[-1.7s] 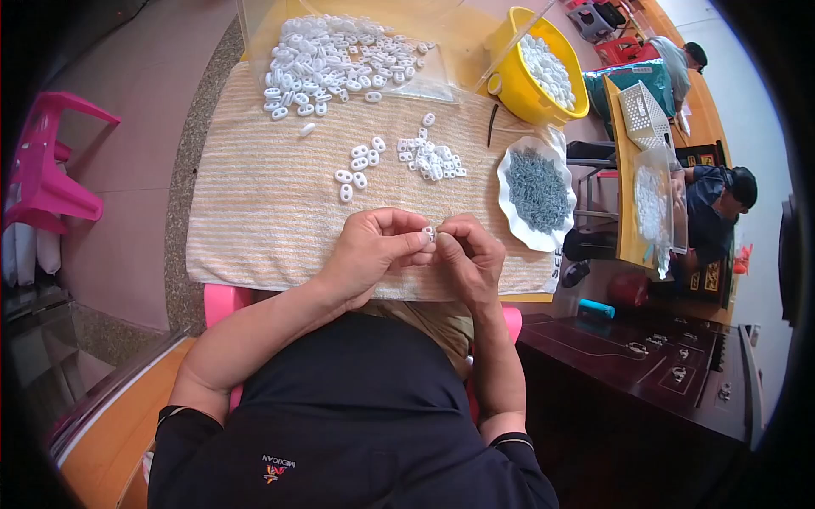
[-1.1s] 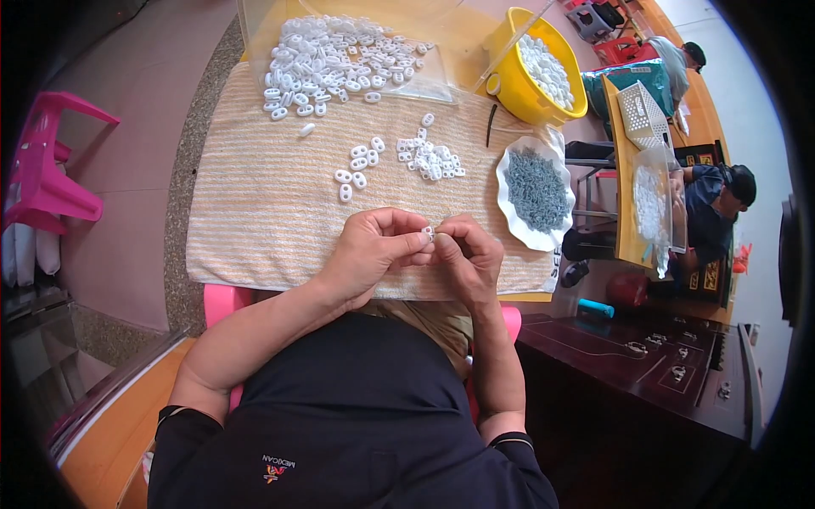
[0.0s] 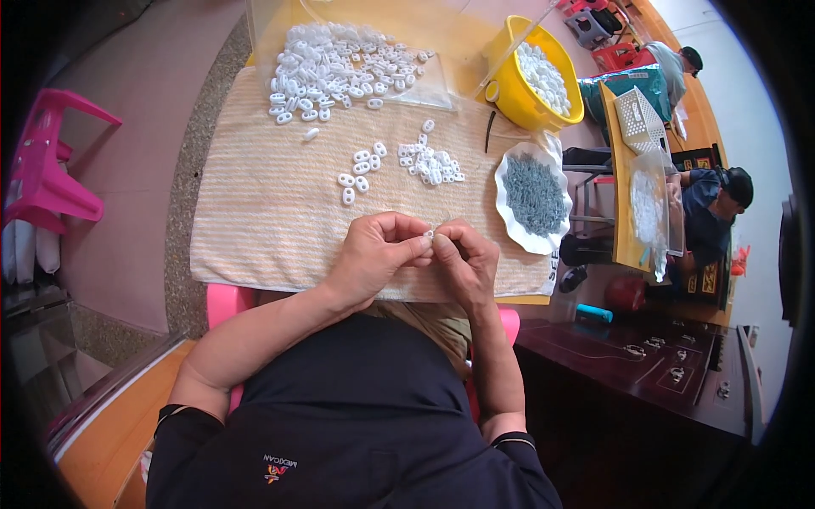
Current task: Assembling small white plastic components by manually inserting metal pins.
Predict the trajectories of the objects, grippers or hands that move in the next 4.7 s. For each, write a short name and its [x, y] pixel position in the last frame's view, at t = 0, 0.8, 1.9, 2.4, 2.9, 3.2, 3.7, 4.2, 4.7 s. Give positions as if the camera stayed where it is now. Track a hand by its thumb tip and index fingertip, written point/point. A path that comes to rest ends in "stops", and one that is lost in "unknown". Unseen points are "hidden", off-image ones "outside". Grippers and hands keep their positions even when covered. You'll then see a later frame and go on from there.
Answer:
white oval two-hole plastic shell: hidden hidden hidden hidden hidden [454, 209] [453, 208] [446, 226] [445, 228]
left hand: [427, 240]/[429, 232] [423, 235]/[425, 228] [424, 236]/[426, 229] [418, 225]/[420, 218] [417, 225]/[418, 217] unknown
right hand: [435, 238]/[436, 241] [440, 237]/[434, 234] [438, 237]/[434, 234] [448, 187]/[448, 171] [443, 191]/[449, 182] [457, 197]/[459, 180] [452, 216]/[452, 195] [445, 236]/[445, 214] [445, 238]/[444, 214]

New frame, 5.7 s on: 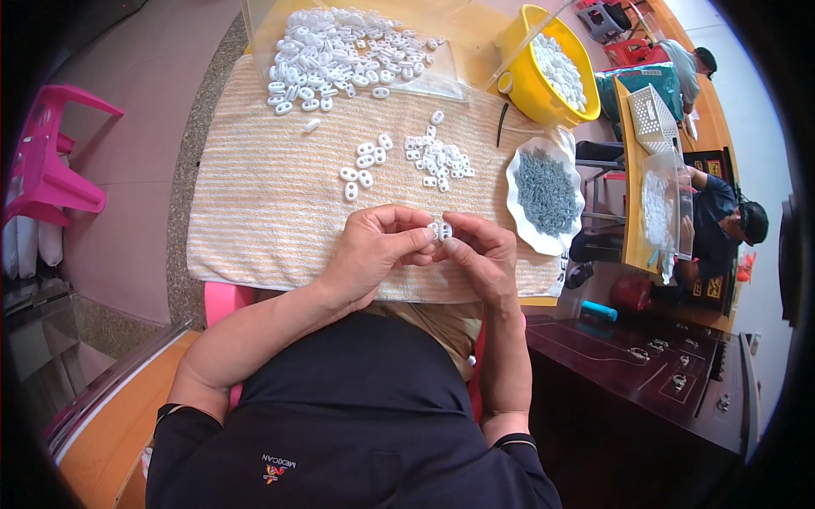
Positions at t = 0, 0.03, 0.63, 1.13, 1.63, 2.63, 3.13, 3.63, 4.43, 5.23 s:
white oval two-hole plastic shell: [446, 232] [446, 232] [444, 233] [444, 233] [444, 236] [447, 239] [446, 243] [448, 246] [442, 233] [443, 253]
right hand: [449, 243]/[445, 216] [449, 243]/[445, 216] [446, 243]/[441, 220] [447, 244]/[441, 223] [445, 247]/[443, 224] [447, 255]/[447, 226] [445, 256]/[444, 230] [441, 251]/[441, 228] [439, 243]/[437, 221] [440, 266]/[437, 239]

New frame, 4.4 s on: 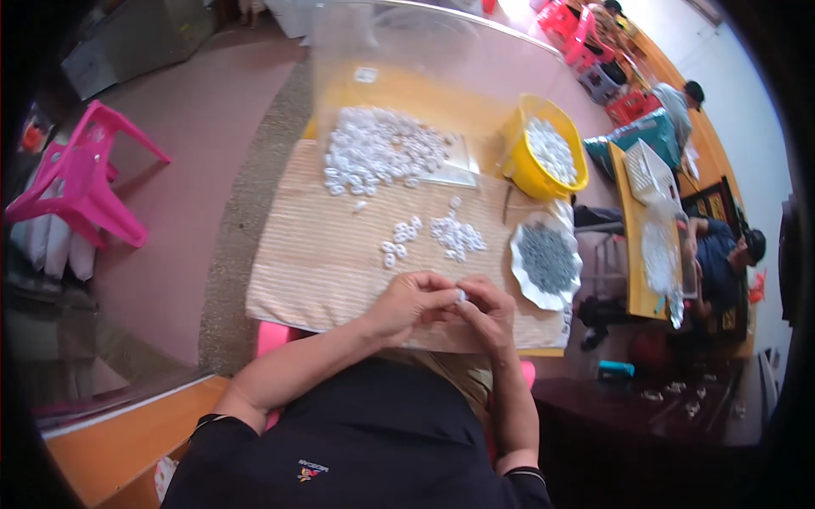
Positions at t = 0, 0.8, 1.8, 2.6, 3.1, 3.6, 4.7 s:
small white two-hole plastic insert: [461, 256] [461, 256] [461, 256] [461, 256] [458, 272] [455, 289] [445, 271]
left hand: [454, 294]/[456, 293] [455, 309]/[447, 305] [455, 296]/[455, 295] [452, 292]/[453, 291] [453, 291]/[450, 290] [452, 288]/[452, 285] [437, 270]/[446, 265]
right hand: [458, 304]/[456, 286] [458, 319]/[456, 297] [496, 273]/[497, 267] [486, 254]/[486, 246] [465, 264]/[469, 259] [460, 291]/[457, 283] [475, 286]/[476, 276]

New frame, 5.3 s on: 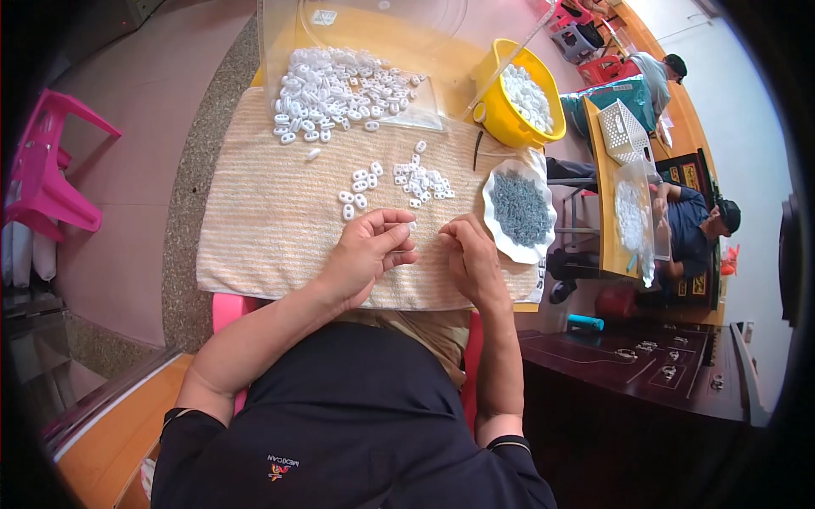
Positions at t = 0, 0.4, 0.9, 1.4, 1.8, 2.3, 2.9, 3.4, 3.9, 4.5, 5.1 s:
small white two-hole plastic insert: [413, 225] [416, 238] [420, 254] [420, 249] [421, 245] [416, 240] [420, 241] [418, 240] [419, 241] [419, 243] [418, 248]
left hand: [405, 227]/[413, 221] [414, 237]/[423, 238] [418, 237]/[421, 245] [417, 242]/[422, 239] [419, 249]/[422, 238] [414, 243]/[416, 238] [415, 246]/[419, 240] [413, 243]/[416, 234] [413, 244]/[418, 236] [413, 246]/[418, 238] [416, 250]/[419, 243]
right hand: [448, 238]/[450, 235] [434, 240]/[436, 243] [430, 243]/[429, 239] [429, 241]/[430, 238] [431, 241]/[429, 239] [434, 241]/[430, 241] [439, 240]/[435, 240] [436, 242]/[432, 243] [431, 246]/[429, 245] stops

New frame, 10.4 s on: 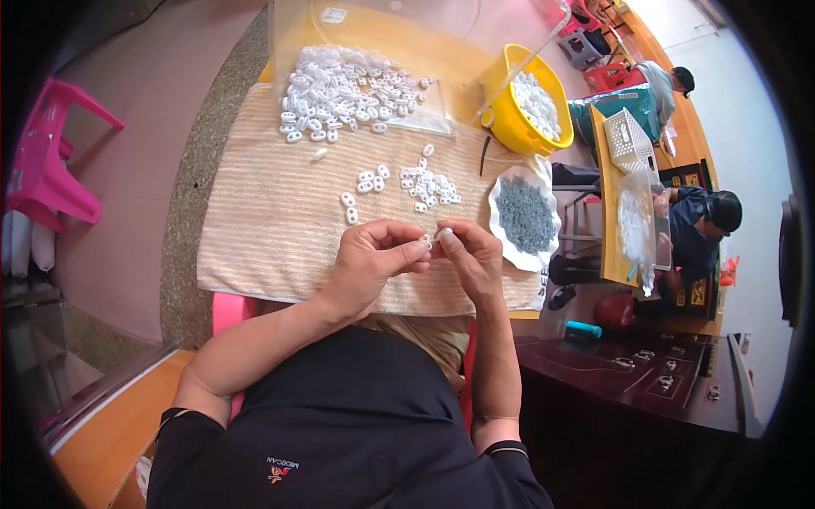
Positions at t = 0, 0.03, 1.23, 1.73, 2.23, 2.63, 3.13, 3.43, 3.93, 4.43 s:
small white two-hole plastic insert: [427, 241] [426, 241] [418, 244] [419, 245] [420, 246] [421, 248] [423, 250] [426, 252] [429, 254] [430, 258]
white oval two-hole plastic shell: [443, 234] [442, 234] [436, 241] [434, 243] [431, 246] [428, 248] [430, 249] [433, 250] [435, 254] [435, 257]
left hand: [419, 246]/[424, 236] [418, 245]/[422, 235] [413, 244]/[416, 238] [414, 246]/[417, 239] [414, 247]/[418, 241] [417, 249]/[420, 243] [418, 251]/[420, 246] [418, 251]/[422, 246] [421, 255]/[425, 246] [428, 259]/[425, 256]
right hand: [445, 236]/[441, 223] [444, 236]/[441, 224] [435, 252]/[433, 232] [435, 254]/[432, 235] [432, 256]/[429, 238] [429, 258]/[426, 241] [430, 259]/[426, 243] [434, 260]/[429, 243] [434, 263]/[432, 243] [433, 270]/[431, 249]

